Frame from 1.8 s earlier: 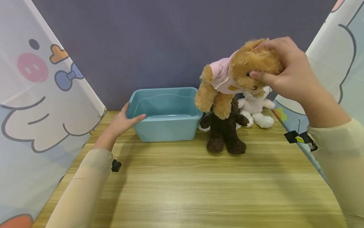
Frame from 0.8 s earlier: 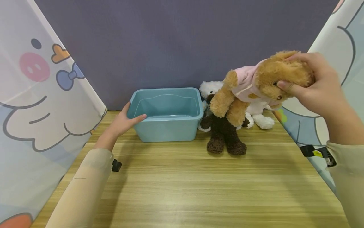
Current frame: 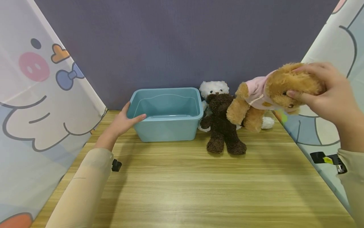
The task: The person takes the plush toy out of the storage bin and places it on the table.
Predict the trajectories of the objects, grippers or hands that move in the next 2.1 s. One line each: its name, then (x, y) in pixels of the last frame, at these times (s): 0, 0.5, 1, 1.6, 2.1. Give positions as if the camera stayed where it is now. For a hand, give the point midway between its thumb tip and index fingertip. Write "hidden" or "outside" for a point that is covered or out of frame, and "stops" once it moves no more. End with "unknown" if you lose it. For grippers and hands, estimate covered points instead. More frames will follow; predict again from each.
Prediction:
tan teddy bear in pink hoodie: (268, 94) (269, 106) (264, 120) (267, 125) (266, 124)
right hand: (296, 81) (287, 94) (272, 110) (271, 114) (269, 103)

